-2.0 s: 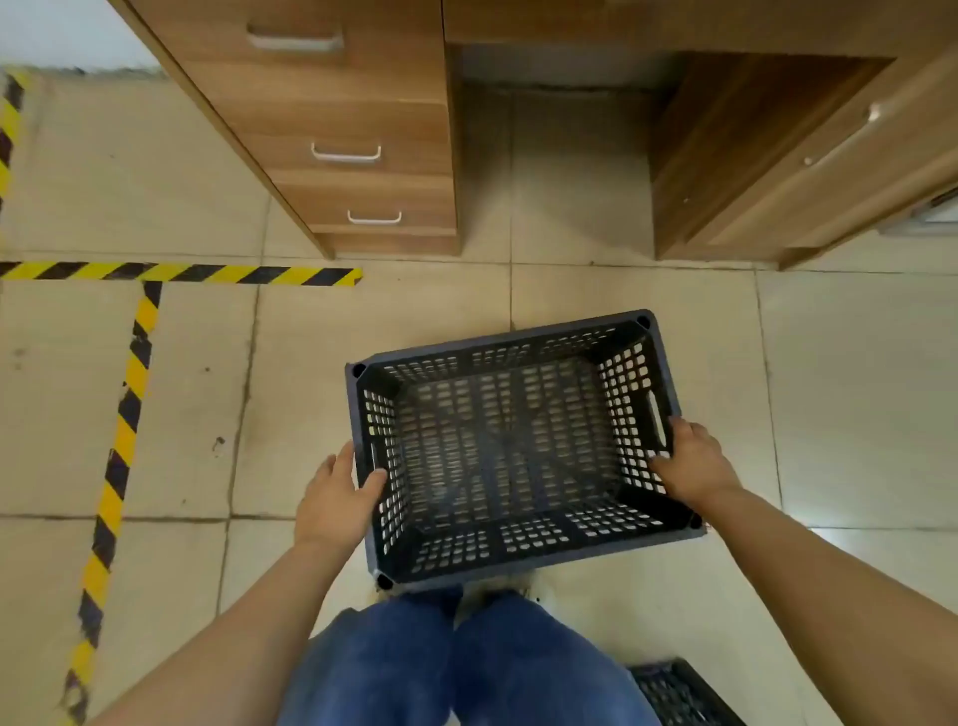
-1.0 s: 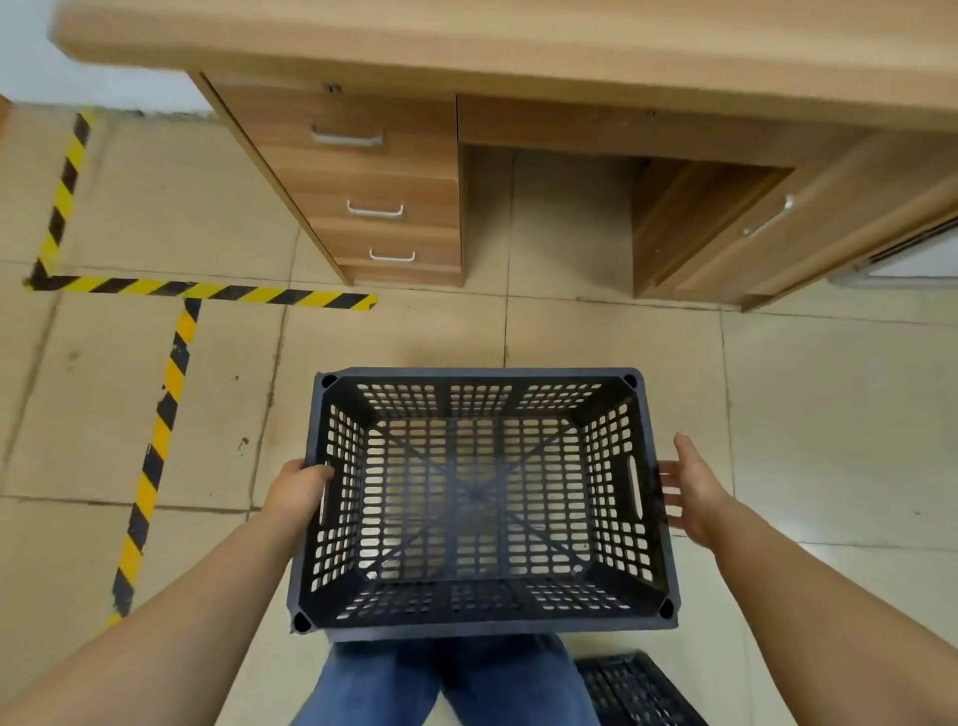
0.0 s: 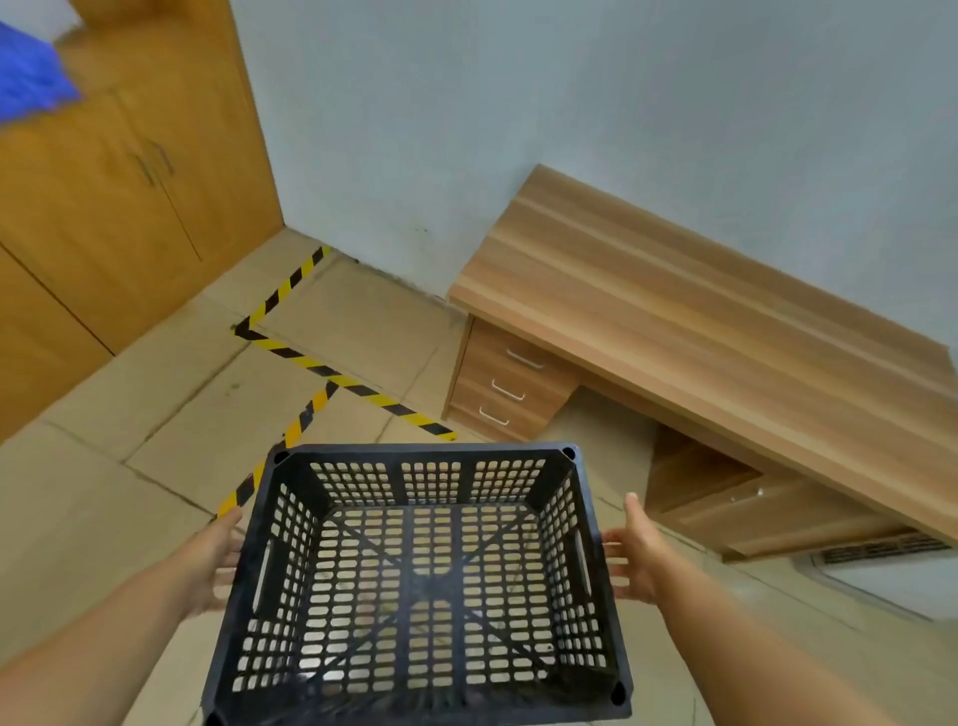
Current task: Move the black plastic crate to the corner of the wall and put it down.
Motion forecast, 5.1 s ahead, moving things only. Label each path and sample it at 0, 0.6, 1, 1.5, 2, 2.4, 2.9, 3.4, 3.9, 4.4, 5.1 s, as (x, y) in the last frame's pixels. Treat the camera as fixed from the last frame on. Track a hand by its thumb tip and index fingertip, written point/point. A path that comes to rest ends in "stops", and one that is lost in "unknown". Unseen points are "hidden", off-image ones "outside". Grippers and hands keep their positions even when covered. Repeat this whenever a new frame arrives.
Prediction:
black plastic crate: (424, 587) (163, 504) (169, 407) (202, 274) (181, 190) (204, 170) (267, 160) (309, 197) (326, 232) (333, 236) (331, 221)
left hand: (249, 507)/(271, 552) outside outside (2, 220)/(40, 257) (31, 119)/(54, 152) (93, 99)/(107, 124) (180, 98)/(193, 127) (246, 151)/(255, 174) (273, 192)/(280, 210) (280, 196)/(287, 213) (299, 170)/(303, 183)
right hand: (623, 493)/(587, 543) (397, 396)/(370, 452) (374, 313)/(344, 363) (387, 217)/(351, 256) (349, 160)/(321, 198) (352, 165)/(327, 194) (385, 164)/(366, 192) (391, 204)/(380, 225) (397, 238)/(387, 253) (401, 245)/(392, 258) (358, 190)/(353, 200)

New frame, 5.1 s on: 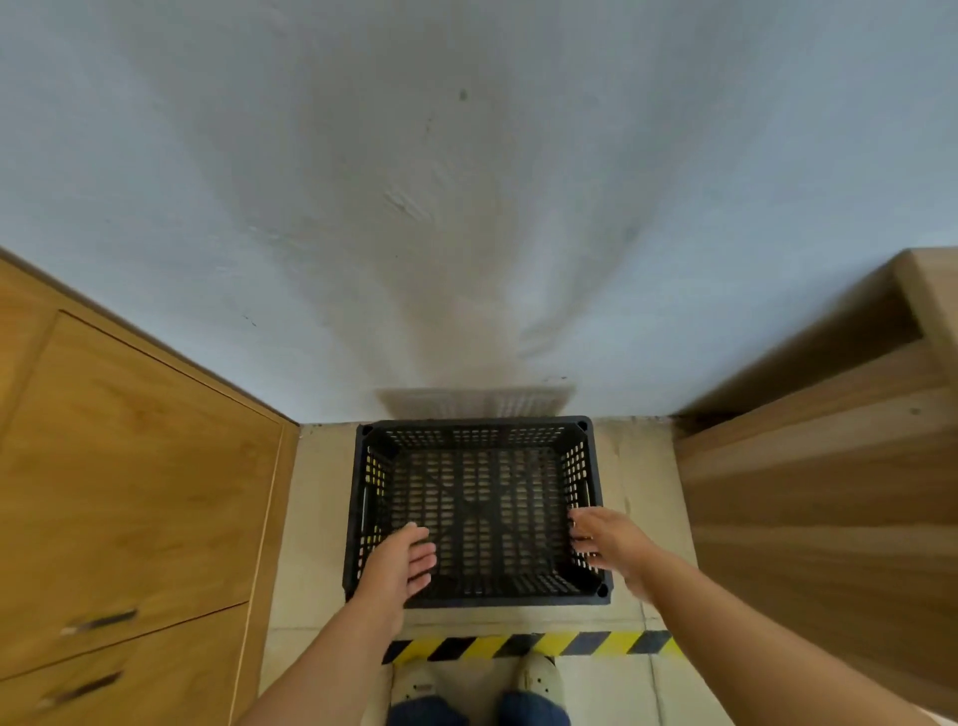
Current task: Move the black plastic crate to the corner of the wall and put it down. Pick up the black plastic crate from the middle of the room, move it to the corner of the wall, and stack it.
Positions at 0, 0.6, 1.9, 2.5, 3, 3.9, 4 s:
left hand: (418, 528)/(432, 535) (579, 566)/(591, 575) unknown
right hand: (579, 520)/(566, 530) outside unknown

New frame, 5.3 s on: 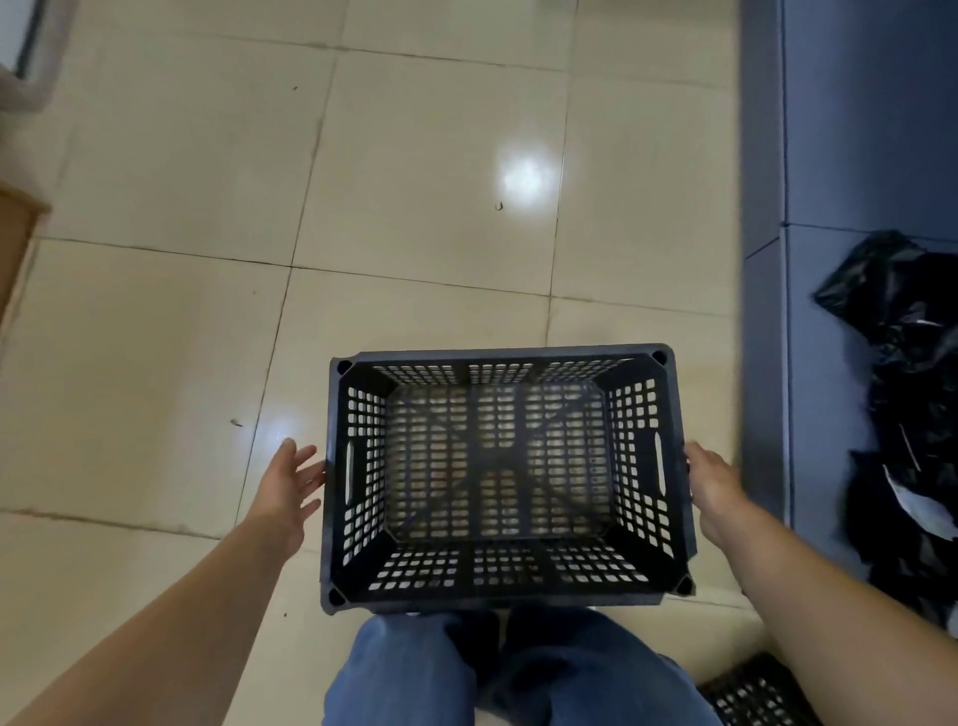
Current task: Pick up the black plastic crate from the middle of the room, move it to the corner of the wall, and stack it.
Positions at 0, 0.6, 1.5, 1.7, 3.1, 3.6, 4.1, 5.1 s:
black plastic crate: (506, 477) (499, 502) (204, 594) (108, 647) outside hidden hidden hidden
left hand: (293, 441)/(322, 447) (208, 423)/(275, 445) unknown
right hand: (687, 445)/(670, 457) (738, 449)/(702, 485) unknown

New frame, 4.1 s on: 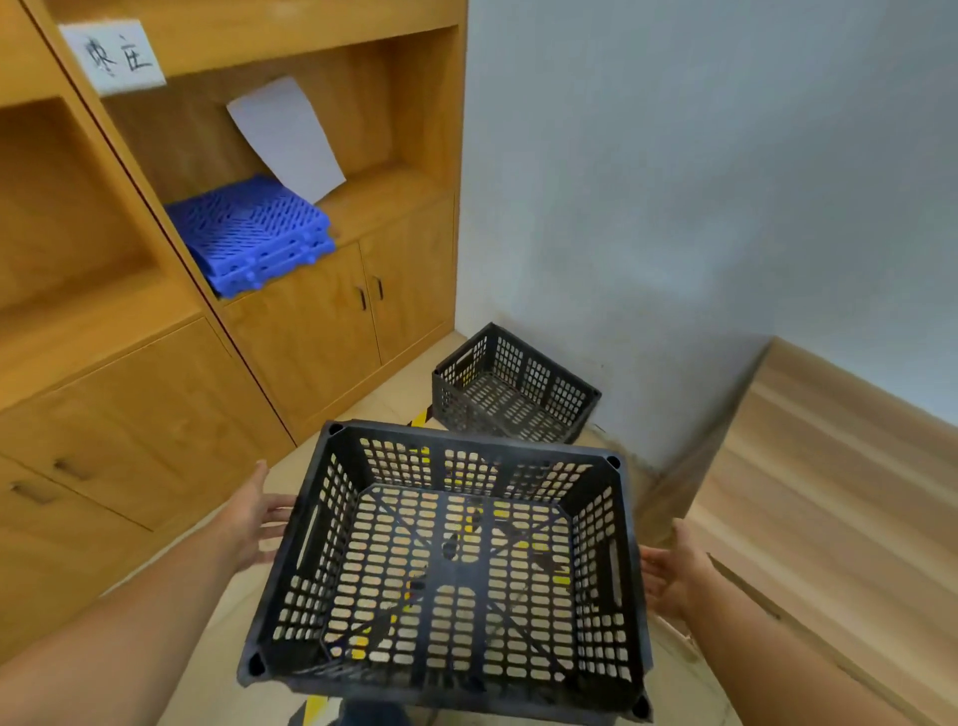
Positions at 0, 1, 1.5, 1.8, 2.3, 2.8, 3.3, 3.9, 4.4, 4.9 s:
black plastic crate: (455, 569) (470, 347) (515, 313) (527, 305) (532, 302) (533, 307) (528, 318) stops
left hand: (269, 464)/(306, 506) (382, 265)/(393, 300) (439, 240)/(445, 272) (462, 235)/(465, 266) (480, 240)/(483, 266) (482, 249)/(483, 272) (463, 292)/(461, 293) (450, 297)/(452, 298) stops
right hand: (667, 518)/(620, 557) (616, 362)/(583, 384) (645, 332)/(618, 359) (647, 330)/(620, 355) (640, 336)/(616, 355) (633, 344)/(611, 358) (584, 362)/(599, 374) (575, 381)/(589, 385) (575, 391)/(593, 380) (583, 384)/(597, 373)

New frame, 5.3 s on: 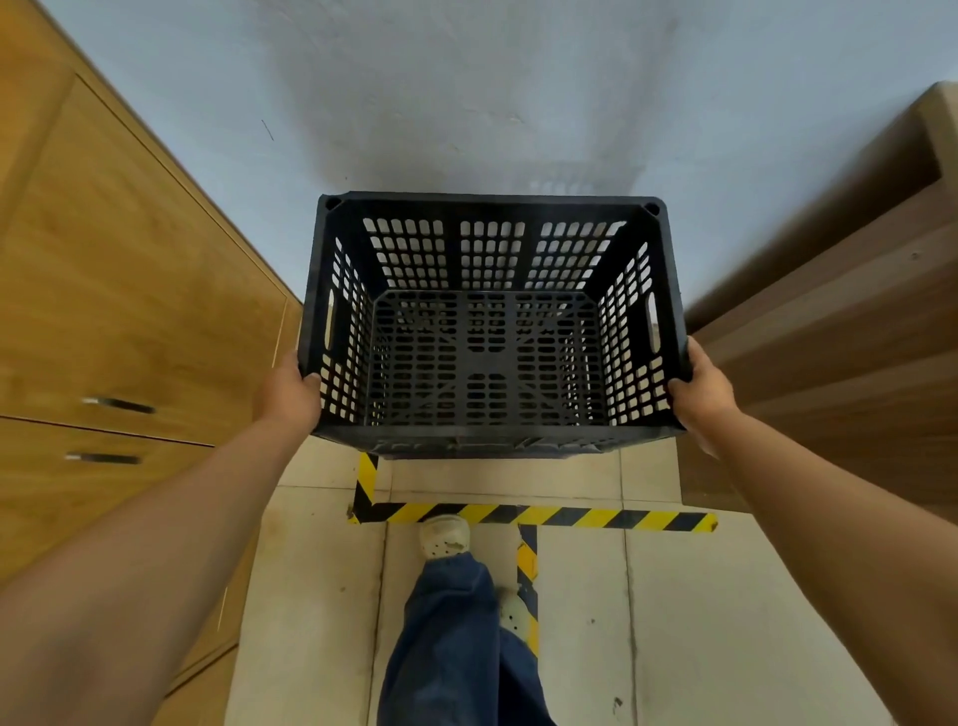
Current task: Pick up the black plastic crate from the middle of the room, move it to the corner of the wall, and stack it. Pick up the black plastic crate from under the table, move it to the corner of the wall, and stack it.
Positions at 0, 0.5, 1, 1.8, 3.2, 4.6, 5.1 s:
black plastic crate: (491, 325) (482, 323) (483, 323) (483, 317) (506, 309) stops
left hand: (310, 371)/(312, 360) (299, 366)/(302, 360) (303, 373)/(299, 360) (357, 355)/(315, 296) (476, 240)/(464, 167) outside unknown
right hand: (676, 386)/(678, 338) (673, 391)/(675, 343) (670, 390)/(672, 344) (624, 364)/(685, 334) (576, 254)/(607, 190) outside unknown

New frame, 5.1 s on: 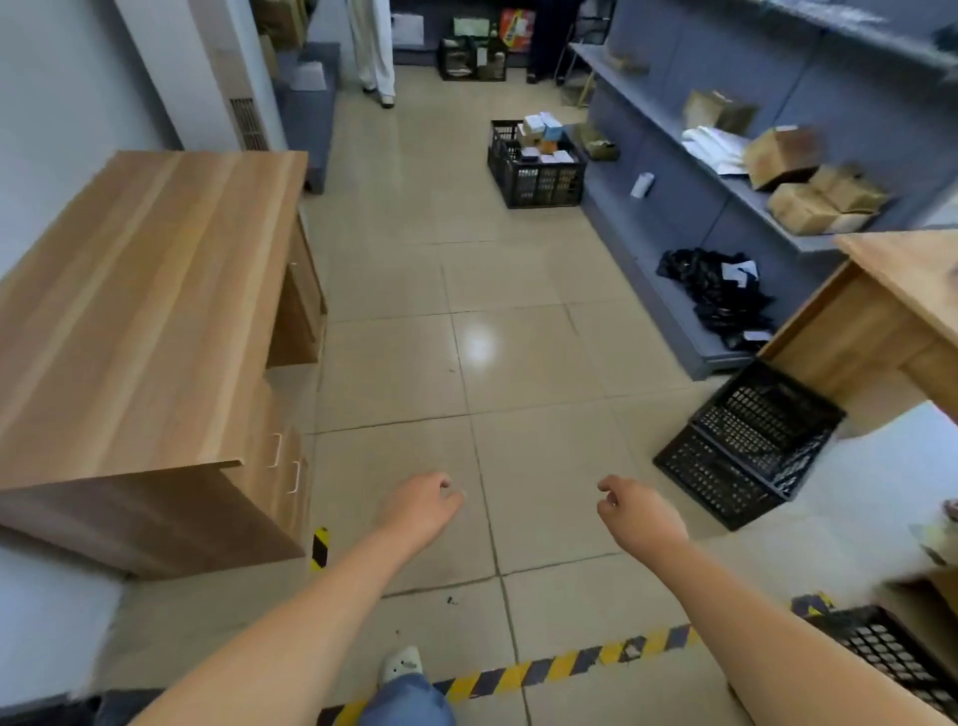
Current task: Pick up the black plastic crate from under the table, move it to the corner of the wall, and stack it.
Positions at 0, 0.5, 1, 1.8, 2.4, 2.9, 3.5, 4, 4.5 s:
black plastic crate: (751, 443) (751, 443) (751, 443) (751, 443) (751, 443) (751, 443) (749, 445) (734, 437) (721, 402)
left hand: (461, 490)/(453, 496) (589, 397)/(578, 403) (675, 362)/(665, 366) (759, 350)/(744, 354) (765, 324)/(753, 328) (756, 368)/(742, 366) (724, 363)/(730, 383) (709, 353)/(715, 373) (685, 315)/(700, 338)
right hand: (605, 497)/(599, 483) (761, 458)/(759, 450) (827, 450)/(825, 450) (908, 421)/(899, 425) (872, 389)/(862, 395) (841, 427)/(836, 431) (845, 433)/(825, 443) (845, 423)/(813, 429) (835, 368)/(803, 377)

